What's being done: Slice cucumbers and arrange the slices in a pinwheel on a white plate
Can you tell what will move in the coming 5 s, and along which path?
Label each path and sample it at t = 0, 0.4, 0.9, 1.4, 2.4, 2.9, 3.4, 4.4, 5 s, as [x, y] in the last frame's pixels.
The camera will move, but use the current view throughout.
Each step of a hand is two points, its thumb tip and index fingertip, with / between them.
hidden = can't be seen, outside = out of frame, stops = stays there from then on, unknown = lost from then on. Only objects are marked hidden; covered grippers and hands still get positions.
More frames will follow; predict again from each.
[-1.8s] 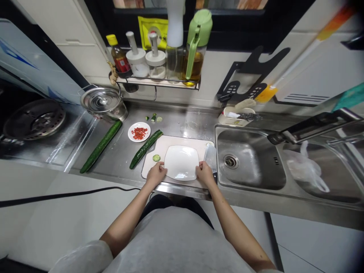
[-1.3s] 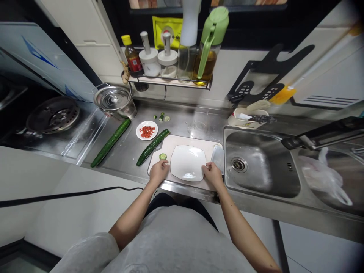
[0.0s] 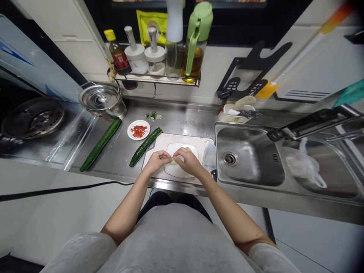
thin cucumber slice: [172, 161] [177, 156] [176, 155] [178, 153] [181, 146] [181, 145] [182, 146] [182, 148] [181, 149]
left hand: [173, 160]/[170, 158] [175, 154]/[173, 157] [178, 156]/[172, 153] [180, 156]/[174, 151] [179, 149]/[178, 143] [179, 148]/[180, 144] [180, 148]/[181, 144] [179, 148]/[180, 144] [154, 160]/[153, 158]
right hand: [175, 157]/[174, 158] [180, 153]/[180, 156] [180, 157]/[178, 159] [183, 157]/[182, 159] [184, 149]/[183, 150] [184, 149]/[184, 149] [184, 149]/[184, 149] [185, 150]/[185, 150] [191, 162]/[190, 163]

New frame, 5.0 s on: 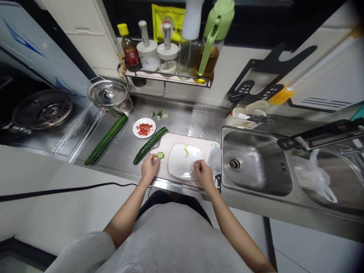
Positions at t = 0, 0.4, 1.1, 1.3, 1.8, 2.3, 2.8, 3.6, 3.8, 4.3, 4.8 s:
thin cucumber slice: [160, 155] [160, 155] [160, 155] [160, 155] [161, 156] [162, 155] [172, 149] [178, 151] [180, 151] [184, 153] [187, 153]
left hand: [158, 159]/[157, 157] [158, 155]/[157, 153] [158, 155]/[158, 156] [158, 155]/[158, 156] [160, 155]/[159, 155] [163, 154]/[161, 150] [172, 148]/[169, 141] [180, 153]/[178, 144] [182, 154]/[179, 145] [183, 150]/[186, 152] [189, 157]/[186, 147]
right hand: [195, 164]/[194, 165] [194, 165]/[193, 166] [193, 165]/[192, 166] [192, 166]/[191, 167] [193, 166]/[192, 167] [177, 158]/[176, 157] [175, 147]/[176, 148] [180, 153]/[178, 149] [182, 152]/[182, 151] [187, 153]/[186, 154] [191, 156]/[190, 156]

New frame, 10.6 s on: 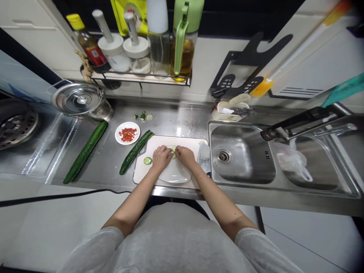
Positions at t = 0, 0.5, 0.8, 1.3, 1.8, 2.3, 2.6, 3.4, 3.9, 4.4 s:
thin cucumber slice: hidden hidden hidden [148, 161] [148, 160] [158, 162] [173, 170] [178, 173] stops
left hand: [172, 153]/[172, 152] [166, 150]/[167, 148] [151, 152]/[151, 150] [145, 162]/[144, 158] [146, 163]/[146, 160] [156, 161]/[155, 158] [172, 169]/[170, 163] [175, 167]/[175, 179] [180, 170]/[175, 175] [181, 172]/[173, 174]
right hand: [177, 150]/[176, 152] [178, 156]/[178, 155] [177, 160]/[177, 161] [186, 175]/[184, 175] [189, 177]/[187, 177] [186, 170]/[185, 169] [178, 169]/[177, 164] [182, 171]/[181, 172] [180, 173]/[179, 175] [180, 173]/[179, 176]

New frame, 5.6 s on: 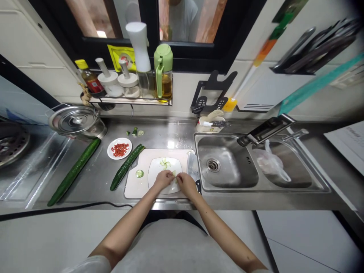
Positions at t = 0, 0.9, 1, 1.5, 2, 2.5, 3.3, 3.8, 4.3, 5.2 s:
thin cucumber slice: hidden hidden hidden hidden hidden hidden [139, 173] [139, 173] [139, 173] [165, 188]
left hand: [174, 177]/[173, 178] [174, 172]/[173, 172] [174, 172]/[173, 172] [174, 172]/[173, 171] [174, 171]/[174, 171] [173, 171]/[173, 170] [136, 174]/[134, 172] [136, 174]/[136, 172] [139, 173]/[137, 173] [167, 188]/[163, 186]
right hand: [178, 178]/[177, 180] [178, 179]/[177, 176] [178, 178]/[177, 177] [178, 179]/[177, 175] [178, 179]/[177, 175] [179, 177]/[177, 173] [203, 169]/[201, 167] [197, 173]/[197, 171] [193, 174]/[192, 172] [169, 187]/[166, 188]

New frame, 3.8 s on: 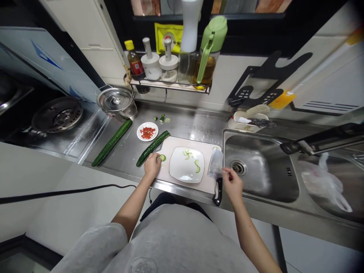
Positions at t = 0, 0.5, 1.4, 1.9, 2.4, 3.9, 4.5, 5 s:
thin cucumber slice: [162, 158] [164, 158] [187, 177] [189, 174] [190, 170] [190, 163] [191, 164] [195, 174]
left hand: [160, 158]/[160, 156] [164, 158]/[161, 157] [189, 178]/[185, 175] [189, 168]/[187, 170] [190, 169]/[188, 162] [190, 160]/[187, 152] [190, 162]/[188, 152] [194, 176]/[194, 173]
right hand: [224, 171]/[222, 169] [219, 171]/[217, 169] [191, 177]/[188, 177] [194, 175]/[190, 173] [194, 174]/[191, 171] [193, 163]/[193, 167] [193, 163]/[193, 167] [199, 174]/[200, 176]

